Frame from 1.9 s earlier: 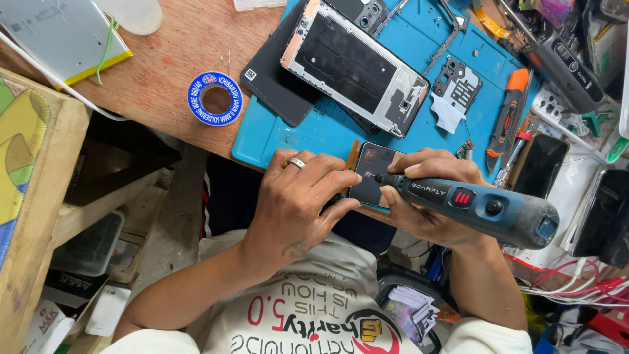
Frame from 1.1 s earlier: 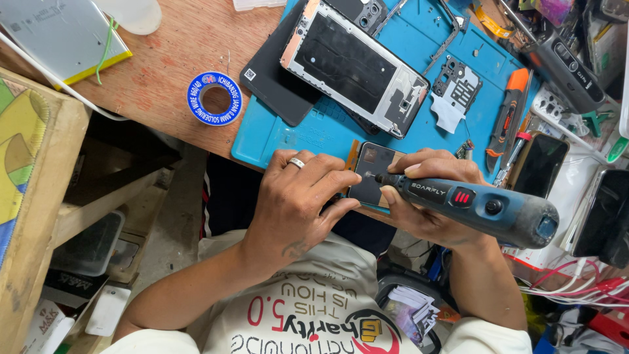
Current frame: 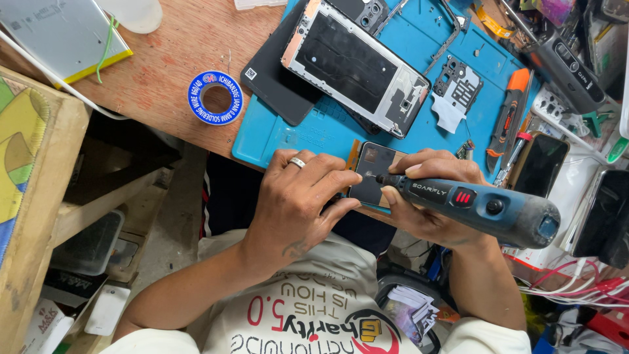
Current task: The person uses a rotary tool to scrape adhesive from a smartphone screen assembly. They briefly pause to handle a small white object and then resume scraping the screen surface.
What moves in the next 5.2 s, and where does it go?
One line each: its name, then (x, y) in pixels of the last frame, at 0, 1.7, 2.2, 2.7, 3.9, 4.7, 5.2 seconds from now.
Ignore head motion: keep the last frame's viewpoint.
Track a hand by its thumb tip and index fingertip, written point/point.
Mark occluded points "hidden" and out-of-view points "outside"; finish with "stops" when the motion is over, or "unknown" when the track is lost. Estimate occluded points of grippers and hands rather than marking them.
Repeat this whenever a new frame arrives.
blue-grey rotary tool: (475, 203) hidden outside outside outside (614, 248) (560, 185)
small white wad: hidden hidden hidden hidden (502, 265) (257, 248) (316, 206)
left hand: (358, 207)/(354, 180) outside/(572, 302) outside outside (489, 278)/(525, 270) (260, 249)/(247, 247) (308, 217)/(306, 204)

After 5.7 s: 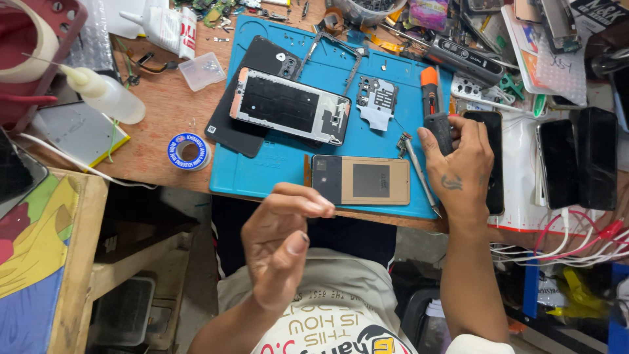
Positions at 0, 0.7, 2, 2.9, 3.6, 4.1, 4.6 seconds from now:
blue-grey rotary tool: (439, 136) (432, 167) stops
small white wad: (271, 210) (310, 223) (185, 254) (224, 238) hidden hidden hidden
slim silver screwdriver: (420, 174) (420, 174) (420, 174) (420, 174) (407, 148) (406, 104) (382, 103)
left hand: (298, 240)/(314, 210) (262, 254)/(288, 210) (191, 257)/(190, 242) (231, 248)/(225, 240) (225, 231)/(224, 217) (263, 218)/(263, 206) (289, 143)/(288, 136)
right hand: (419, 131)/(448, 119) (319, 232)/(323, 216) (293, 286)/(284, 279) (403, 174)/(411, 165) (408, 156)/(418, 155) (415, 113)/(422, 111) (387, 109)/(394, 104)

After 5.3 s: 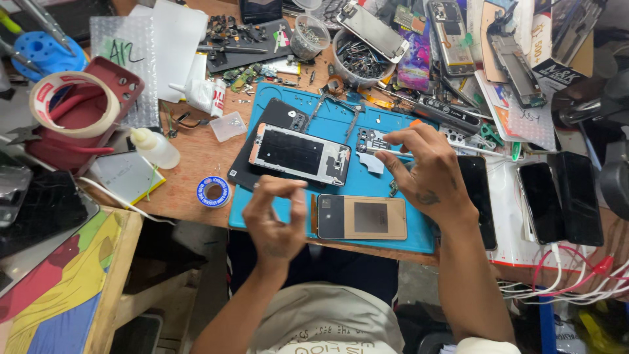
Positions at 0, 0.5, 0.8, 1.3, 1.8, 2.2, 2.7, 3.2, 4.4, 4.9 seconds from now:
stack of papers and phone parts: (511, 74) (511, 74) (511, 74) (511, 74) (511, 74) (511, 74) (498, 57) (491, 55) (500, 55) (494, 60)
white and orange box: hidden hidden hidden hidden hidden hidden (480, 4) (479, 0) (469, 22) (469, 22)
left hand: (307, 193)/(308, 187) (479, 288)/(476, 262) (462, 283)/(472, 252) (476, 297)/(487, 264) (458, 290)/(479, 266) (457, 283)/(474, 269) (256, 199)/(259, 194) (252, 195)/(255, 192) (250, 199)/(254, 193) (249, 201)/(252, 196)
right hand: (378, 154)/(389, 138) (369, 104)/(380, 96) (368, 98)/(380, 92) (369, 102)/(381, 97) (364, 115)/(377, 107) (378, 112)/(386, 107) (490, 13)/(503, 7) outside outside outside

